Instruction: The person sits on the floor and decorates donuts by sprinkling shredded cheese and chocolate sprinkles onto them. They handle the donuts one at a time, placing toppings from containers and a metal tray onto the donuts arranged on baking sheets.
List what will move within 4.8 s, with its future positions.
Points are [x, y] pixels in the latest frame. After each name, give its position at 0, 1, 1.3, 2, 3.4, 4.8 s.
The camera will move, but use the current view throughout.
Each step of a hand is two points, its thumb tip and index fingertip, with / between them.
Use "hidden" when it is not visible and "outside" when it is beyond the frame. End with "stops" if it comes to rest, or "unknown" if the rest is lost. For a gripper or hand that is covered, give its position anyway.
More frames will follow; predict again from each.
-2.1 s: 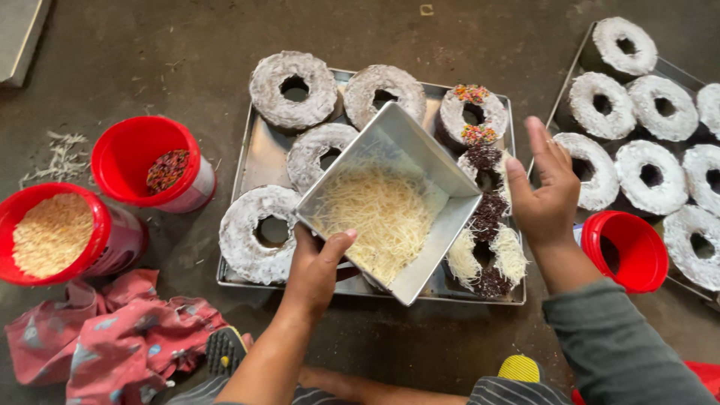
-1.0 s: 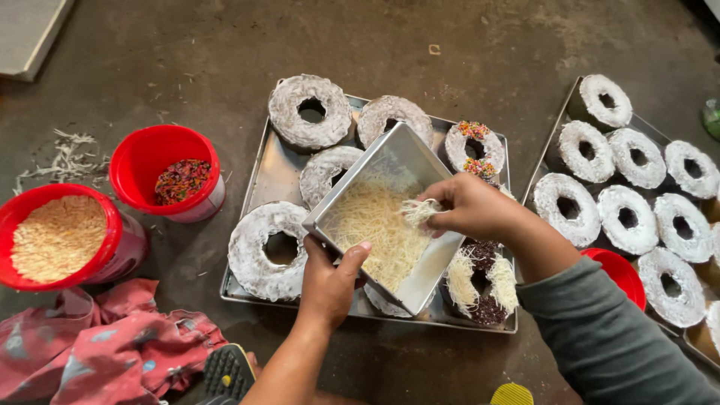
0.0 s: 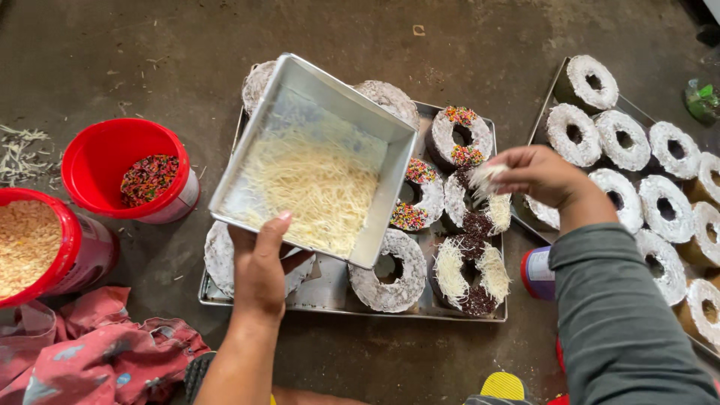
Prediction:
square metal pan of shredded cheese: [315, 163] [302, 156] [301, 155] [306, 159] [311, 163] [315, 166]
pinch of shredded cheese: [486, 179] [455, 198] [456, 192] [455, 199] stops
right hand: [499, 176]/[487, 168] [460, 190]/[452, 184] [472, 178]/[460, 168] [476, 203]/[468, 178] [480, 227]/[462, 206] [469, 217]/[455, 194]

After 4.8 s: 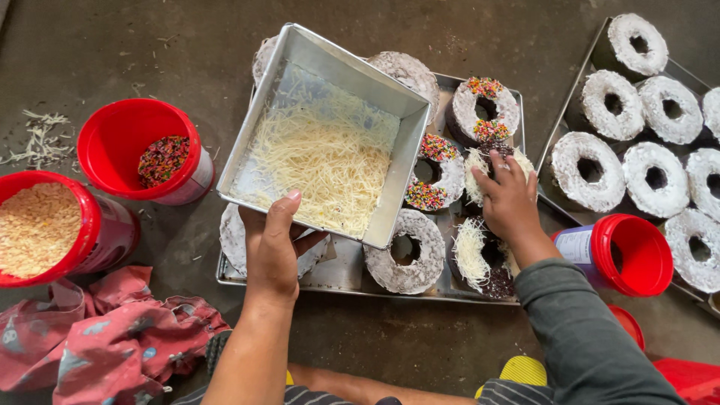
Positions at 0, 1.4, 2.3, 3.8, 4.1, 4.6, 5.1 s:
square metal pan of shredded cheese: [324, 137] [388, 191] [397, 195] [321, 140] stops
pinch of shredded cheese: hidden hidden [402, 215] [450, 181] [451, 176] stops
left hand: [290, 196]/[272, 170] [366, 226]/[328, 204] [371, 228]/[336, 210] [290, 194]/[270, 178] stops
right hand: [492, 193]/[476, 168] [377, 197]/[374, 171] [411, 216]/[402, 201] [471, 178]/[452, 172] [467, 168]/[450, 163] [486, 169]/[471, 147] [475, 188]/[458, 161]

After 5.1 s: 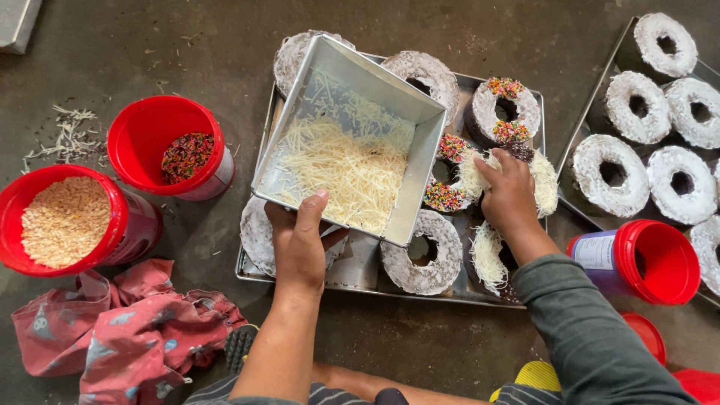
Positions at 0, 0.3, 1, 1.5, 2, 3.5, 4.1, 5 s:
square metal pan of shredded cheese: [350, 141] [349, 141] [349, 141] [349, 142] [349, 141] [391, 174] [314, 122] [298, 121]
pinch of shredded cheese: hidden hidden hidden hidden hidden [411, 179] [481, 113] [421, 173]
left hand: [318, 194]/[298, 175] [318, 197]/[296, 177] [318, 196]/[297, 178] [319, 197]/[298, 179] [319, 197]/[298, 181] [371, 209]/[334, 193] [291, 183]/[263, 174] [274, 181]/[245, 165]
right hand: [495, 190]/[478, 162] [495, 207]/[479, 179] [488, 222]/[472, 195] [481, 229]/[462, 203] [485, 228]/[471, 198] [433, 174]/[411, 162] [507, 109]/[485, 96] [430, 164]/[419, 158]

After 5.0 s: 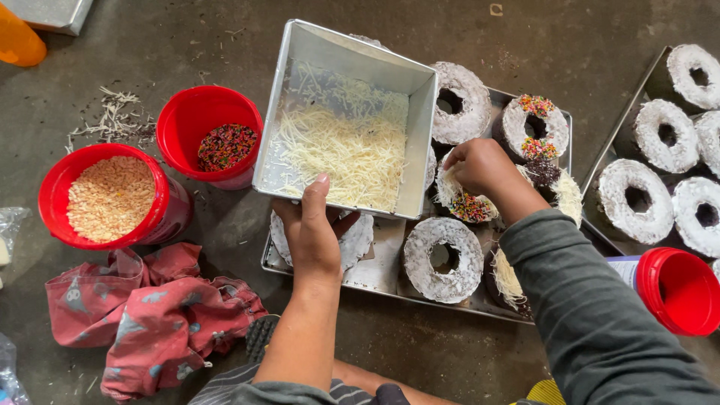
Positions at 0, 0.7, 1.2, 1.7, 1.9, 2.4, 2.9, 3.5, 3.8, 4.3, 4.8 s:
square metal pan of shredded cheese: [347, 121] [348, 122] [354, 123] [358, 127] [355, 125] [357, 127] [357, 127] [357, 129] [358, 128] [362, 130] [354, 129]
left hand: [320, 177]/[289, 160] [321, 182]/[295, 164] [326, 180]/[307, 169] [328, 183]/[308, 176] [325, 182]/[304, 175] [328, 183]/[307, 174] [330, 183]/[308, 175] [329, 184]/[308, 175] [330, 184]/[308, 175] [332, 184]/[311, 173] [321, 187]/[301, 176]
right hand: [458, 174]/[447, 167] [473, 168]/[459, 154] [485, 183]/[461, 161] [480, 181]/[459, 158] [481, 180]/[460, 155] [474, 192]/[455, 171] [473, 204]/[450, 183] [476, 210]/[450, 198] [478, 206]/[453, 192] [445, 208]/[451, 169] [489, 217]/[490, 202]

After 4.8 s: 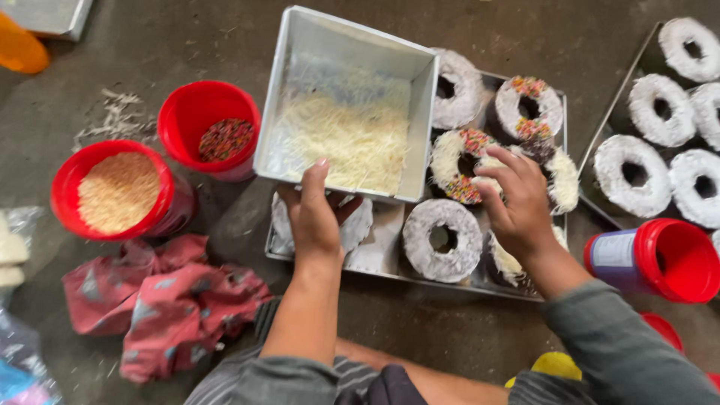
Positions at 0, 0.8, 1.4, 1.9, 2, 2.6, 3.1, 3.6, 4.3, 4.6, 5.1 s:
square metal pan of shredded cheese: [348, 108] [407, 167] [483, 219] [493, 248] [491, 249] [503, 268] [505, 266] [503, 269] [500, 265] [502, 268] [496, 263]
baking tray of decorated donuts: [423, 178] [418, 194] [403, 214] stops
pinch of shredded cheese: hidden hidden hidden hidden hidden hidden hidden hidden [527, 254] [535, 260] [511, 255]
left hand: [319, 164]/[300, 157] [375, 206]/[347, 195] [440, 245]/[406, 210] [452, 271]/[419, 246] [453, 275]/[420, 251] [464, 285]/[430, 257] [459, 287]/[426, 260] [464, 286]/[428, 259] [466, 282]/[427, 256] [466, 283]/[429, 258] [460, 280]/[424, 254]
right hand: [482, 188]/[483, 175] [460, 342]/[457, 308] [545, 281]/[536, 255] [498, 273]/[493, 258] [515, 264]/[512, 248] [533, 274]/[535, 234] [515, 282]/[517, 273] [488, 270]/[481, 250] [522, 266]/[512, 242] [526, 261]/[517, 246] [514, 262]/[507, 247]

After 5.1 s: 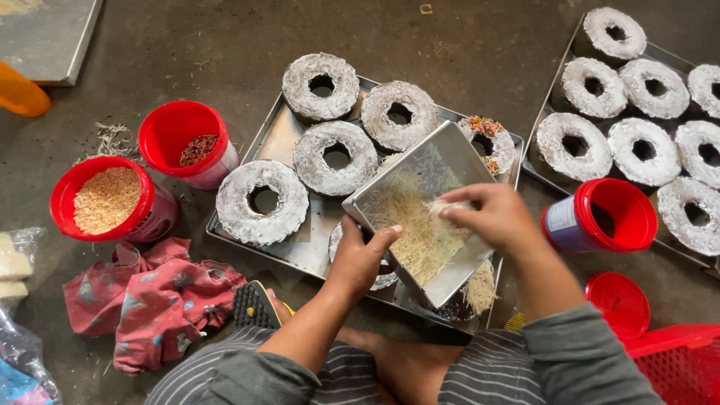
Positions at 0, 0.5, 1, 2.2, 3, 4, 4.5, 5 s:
square metal pan of shredded cheese: [429, 214] [429, 212] [404, 187] [347, 138] stops
pinch of shredded cheese: [448, 210] [437, 217] [466, 159] [504, 148] stops
left hand: [395, 229]/[372, 218] [397, 227]/[372, 217] [370, 206]/[348, 190] [321, 170]/[306, 158] stops
right hand: [450, 216]/[445, 205] [446, 226]/[435, 214] [483, 160]/[471, 150] [515, 150]/[504, 143] [511, 133]/[497, 129] [525, 152]/[507, 130] [525, 167]/[506, 147] [521, 176]/[506, 155]

